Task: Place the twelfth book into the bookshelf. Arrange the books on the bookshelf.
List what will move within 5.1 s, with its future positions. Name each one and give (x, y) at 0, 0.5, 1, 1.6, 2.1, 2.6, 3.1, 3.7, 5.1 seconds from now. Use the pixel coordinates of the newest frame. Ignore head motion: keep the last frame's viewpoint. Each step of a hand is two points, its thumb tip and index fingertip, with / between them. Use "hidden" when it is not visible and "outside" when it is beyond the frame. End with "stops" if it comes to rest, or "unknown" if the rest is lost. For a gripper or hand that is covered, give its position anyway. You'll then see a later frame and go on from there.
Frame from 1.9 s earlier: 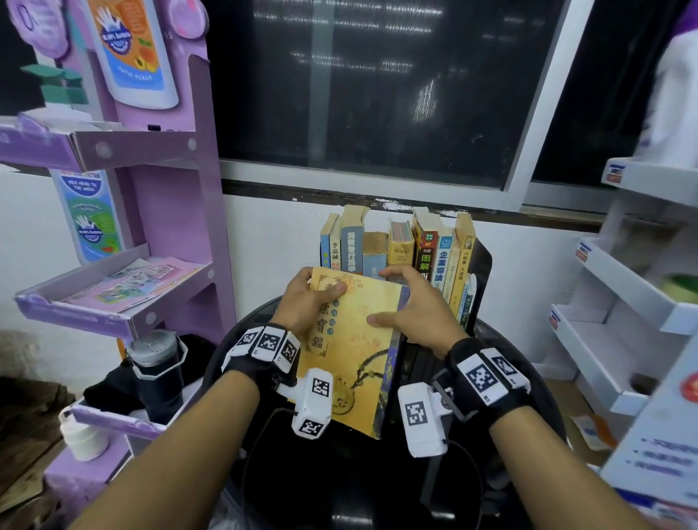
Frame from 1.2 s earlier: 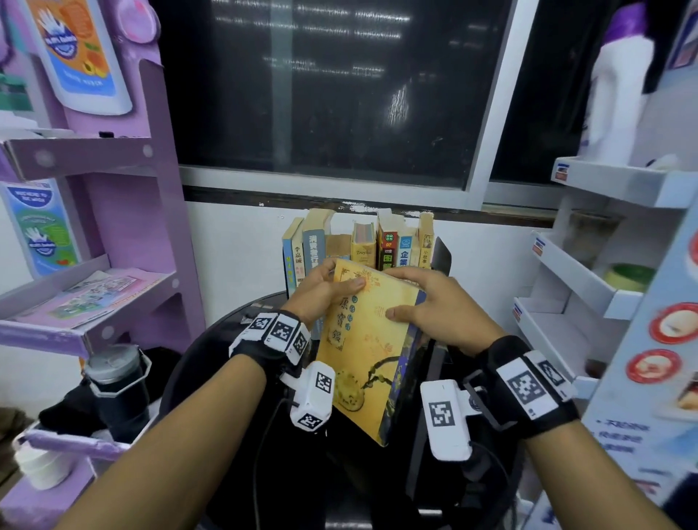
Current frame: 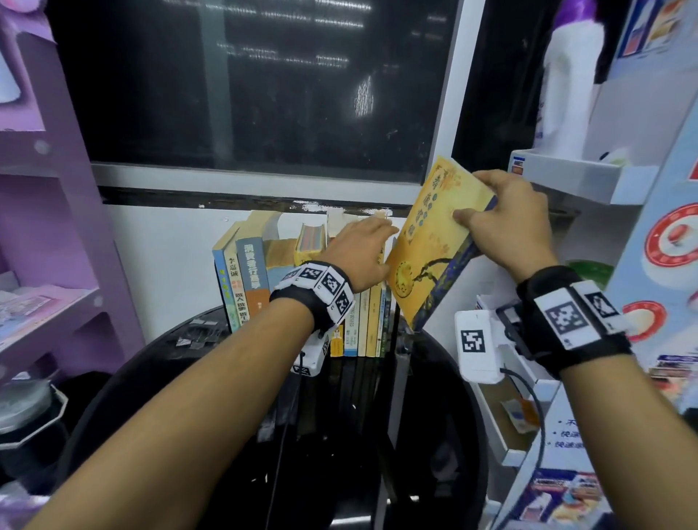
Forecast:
yellow paperback with dark blue spine: (436, 240) (423, 231) (414, 226) (399, 261) (393, 276) (391, 283) (389, 295) (390, 295) (392, 288)
left hand: (392, 263)/(396, 221) (368, 259)/(385, 231) (363, 260)/(381, 232) (371, 258)/(380, 224) (371, 259)/(378, 224) (372, 258)/(379, 223) (372, 259)/(380, 224) (374, 259)/(382, 223) (243, 272)/(233, 248)
right hand: (454, 207)/(463, 173) (447, 201)/(457, 171) (432, 210)/(441, 183) (410, 238)/(415, 211) (398, 256)/(401, 234) (393, 266)/(394, 242) (381, 253)/(383, 250) (388, 250)/(383, 245) (368, 292)/(393, 261)

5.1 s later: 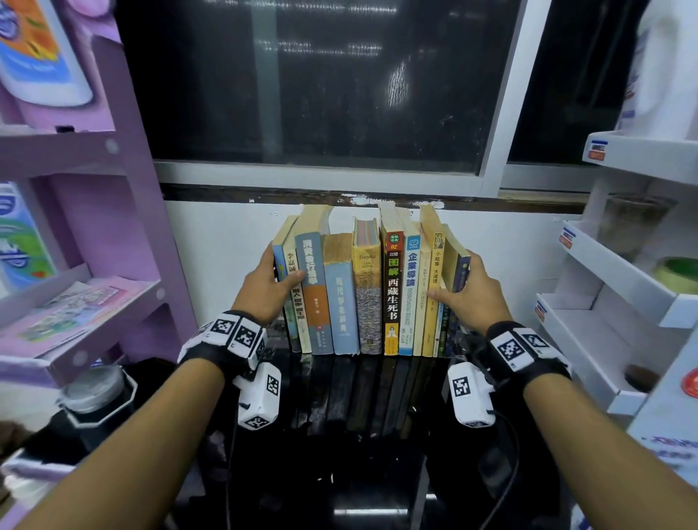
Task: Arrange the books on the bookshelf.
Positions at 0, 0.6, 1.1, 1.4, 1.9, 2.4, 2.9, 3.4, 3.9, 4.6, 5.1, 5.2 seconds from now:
left hand: (302, 268)/(290, 243) (322, 278)/(305, 259) (327, 283)/(307, 250) (328, 282)/(308, 250) (327, 279)/(306, 245) (327, 281)/(304, 248) (310, 274)/(300, 240) (283, 242)/(279, 211) (300, 236)/(300, 209) (316, 245)/(317, 215) stops
right hand: (429, 290)/(455, 258) (442, 295)/(462, 261) (430, 297)/(455, 264) (431, 296)/(455, 266) (433, 295)/(457, 262) (432, 295)/(458, 262) (444, 285)/(473, 252) (347, 325)/(336, 278) (307, 358)/(279, 322) (308, 346)/(281, 313) stops

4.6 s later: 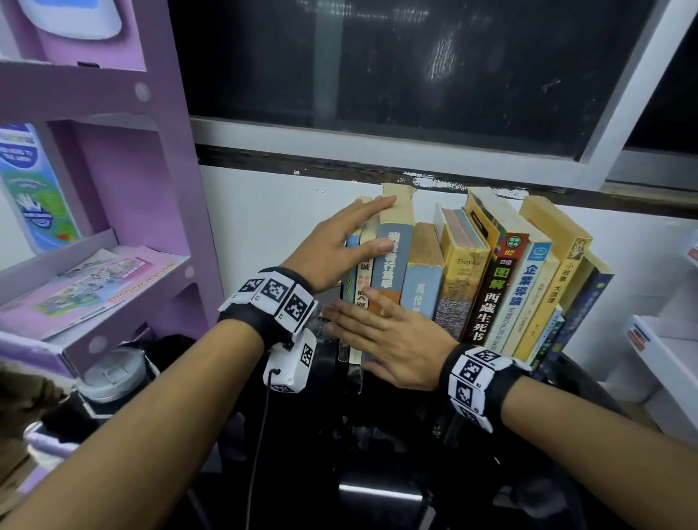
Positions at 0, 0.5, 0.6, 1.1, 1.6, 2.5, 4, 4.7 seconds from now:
left hand: (391, 239)/(392, 198) (386, 238)/(387, 203) (385, 237)/(388, 204) (399, 240)/(399, 201) (437, 261)/(430, 234) (440, 260)/(433, 228) (511, 250)/(516, 209) (550, 245)/(547, 198)
right hand: (361, 360)/(332, 316) (359, 359)/(331, 315) (360, 358)/(332, 315) (381, 375)/(349, 329) (395, 370)/(366, 325) (398, 373)/(366, 324) (449, 367)/(422, 320) (482, 378)/(450, 331)

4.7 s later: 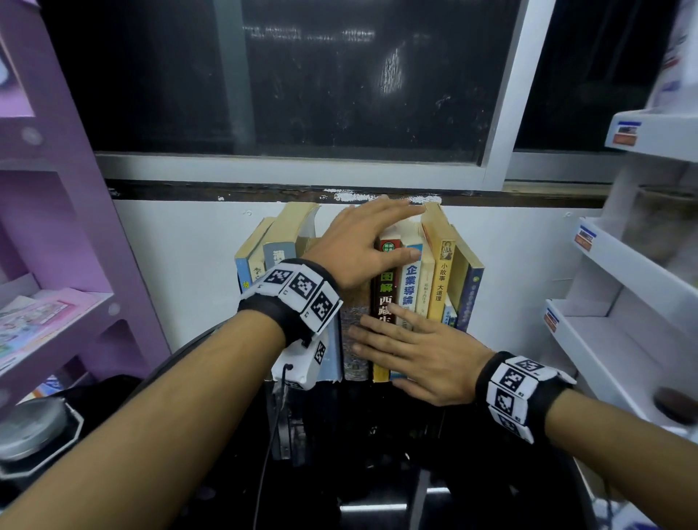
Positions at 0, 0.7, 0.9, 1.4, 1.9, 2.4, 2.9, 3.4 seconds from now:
left hand: (420, 248)/(421, 206) (445, 262)/(450, 218) (444, 262)/(451, 216) (462, 259)/(462, 214) (474, 271)/(480, 246) (479, 271)/(484, 247) (483, 271)/(487, 249) (476, 260)/(485, 237)
right hand: (391, 378)/(358, 337) (398, 380)/(367, 334) (399, 381)/(366, 333) (423, 392)/(384, 346) (421, 383)/(387, 336) (424, 382)/(388, 336) (427, 384)/(388, 339) (430, 394)/(389, 346)

